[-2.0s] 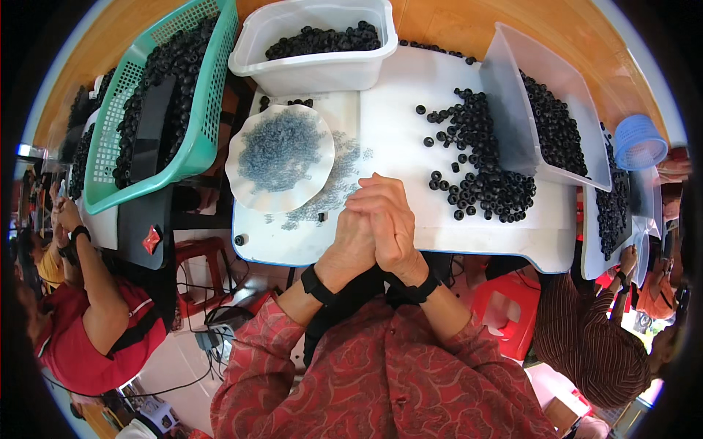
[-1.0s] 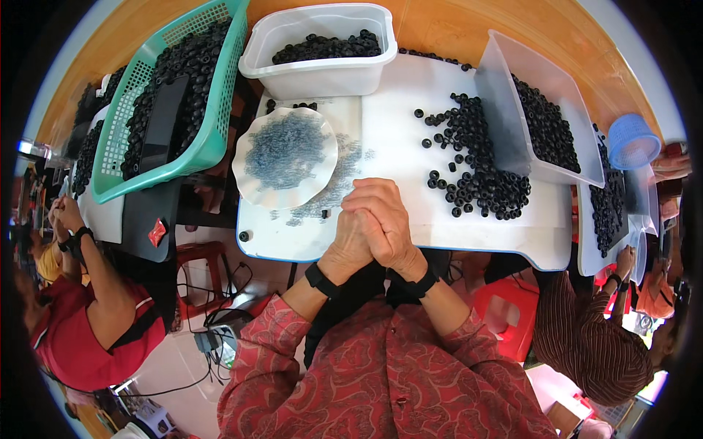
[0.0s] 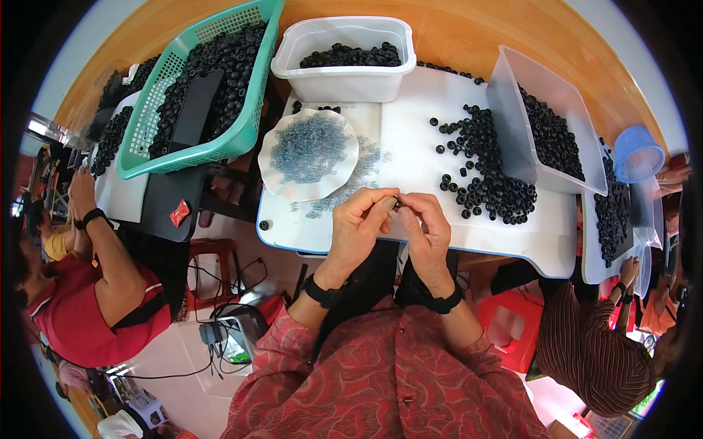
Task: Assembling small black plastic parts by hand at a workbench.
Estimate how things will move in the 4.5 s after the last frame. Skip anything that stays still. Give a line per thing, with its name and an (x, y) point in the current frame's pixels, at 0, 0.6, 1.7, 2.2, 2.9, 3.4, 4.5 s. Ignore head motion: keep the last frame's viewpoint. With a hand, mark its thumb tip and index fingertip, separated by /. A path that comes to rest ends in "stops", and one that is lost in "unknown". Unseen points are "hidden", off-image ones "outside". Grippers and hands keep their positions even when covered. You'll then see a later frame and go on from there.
black plastic ring cap: (397, 204) (398, 215) (394, 169) hidden hidden hidden hidden
left hand: (388, 201)/(395, 192) (393, 225)/(401, 206) (387, 168)/(393, 163) (365, 49)/(369, 54) (373, 168)/(376, 156) (375, 178)/(378, 171) (426, 217)/(425, 215)
right hand: (404, 209)/(403, 198) (407, 220)/(405, 212) (409, 218)/(412, 218) (406, 220)/(407, 219) (376, 247)/(378, 243) (392, 242)/(393, 238) (435, 224)/(435, 215)

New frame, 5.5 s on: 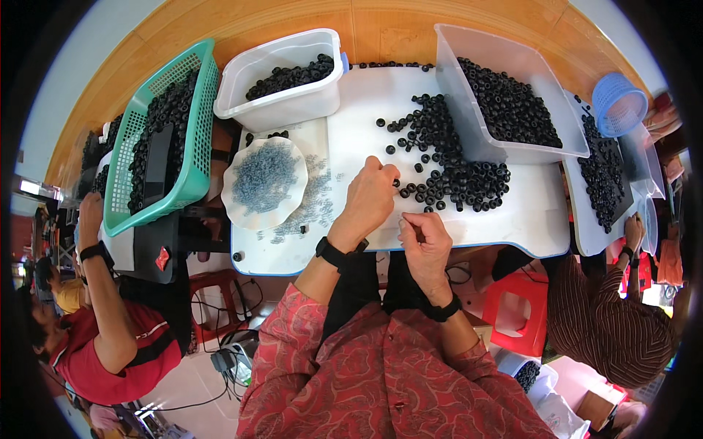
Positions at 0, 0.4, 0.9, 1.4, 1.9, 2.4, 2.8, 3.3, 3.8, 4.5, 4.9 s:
black plastic ring cap: (395, 183) (391, 200) (378, 227) (373, 232) (372, 238) (372, 249) (371, 247) (361, 242) (362, 240) (372, 237) (368, 233)
tiny translucent ring: (402, 217) (402, 217) (401, 223) (385, 232) hidden hidden hidden hidden hidden hidden hidden
left hand: (389, 189)/(396, 177) (393, 209)/(392, 195) (370, 226)/(379, 214) (364, 234)/(373, 220) (365, 239)/(373, 227) (367, 250)/(378, 236) (363, 247)/(375, 235) (358, 243)/(368, 229) (355, 239)/(364, 226) (364, 237)/(374, 225) (361, 233)/(371, 221)
right hand: (405, 224)/(406, 217) (406, 223)/(407, 217) (404, 226)/(404, 219) (391, 237)/(388, 226) (385, 243)/(381, 233) (380, 252)/(384, 247) (383, 246)/(383, 243) (371, 257)/(375, 251) outside outside (447, 180)/(433, 154)

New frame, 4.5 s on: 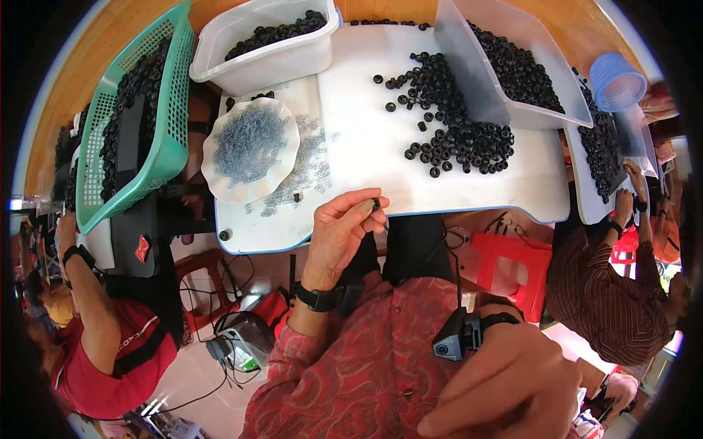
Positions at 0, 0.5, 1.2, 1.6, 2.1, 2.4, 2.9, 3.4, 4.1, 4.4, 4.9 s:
small black plastic insert: hidden hidden hidden hidden hidden hidden hidden hidden (396, 184) (391, 193) (388, 199)
right hand: outside (454, 140)/(439, 112) (446, 120)/(419, 105) (445, 131)/(424, 129) (432, 177)/(426, 170) (443, 166)/(439, 161) (434, 124)/(430, 123) (421, 119)/(419, 120) (402, 186)/(389, 175) (397, 196)/(388, 185) (392, 201)/(386, 191)

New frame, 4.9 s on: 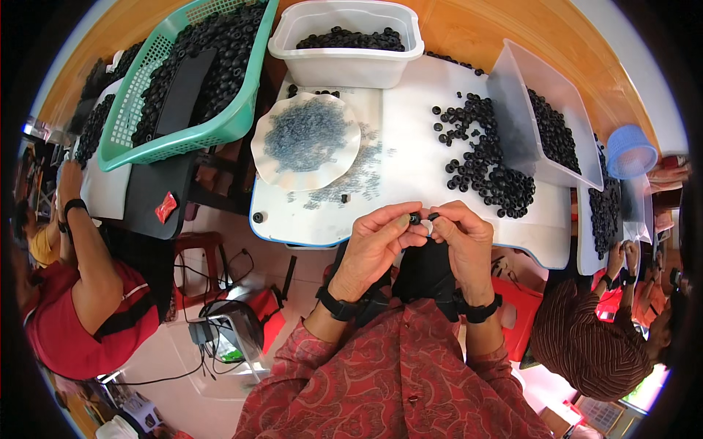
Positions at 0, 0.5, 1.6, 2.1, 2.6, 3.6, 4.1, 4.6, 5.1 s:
small black plastic insert: (433, 217) (426, 219) (425, 220) (424, 221) (423, 221) (422, 220) stops
right hand: (436, 220)/(432, 210) (429, 224)/(427, 213) (425, 225)/(425, 215) stops

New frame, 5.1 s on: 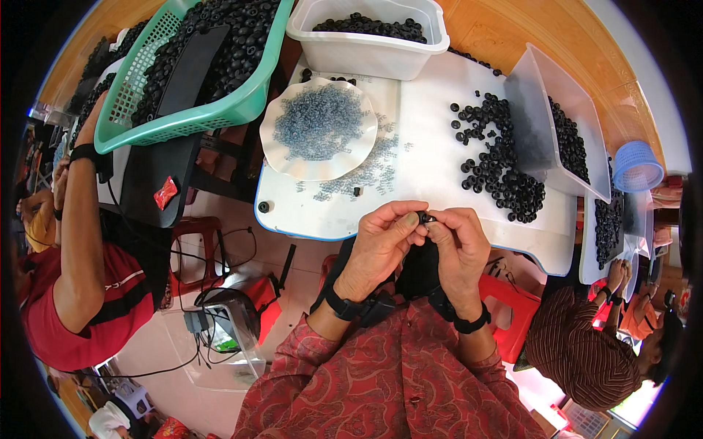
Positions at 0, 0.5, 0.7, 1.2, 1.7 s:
black plastic ring cap: (422, 217) (422, 219) (421, 217) (417, 213) (406, 213)
left hand: (411, 217)/(422, 202) (414, 218)/(423, 205) (412, 218)/(422, 204) (401, 209)/(416, 199) (395, 210)/(410, 196)

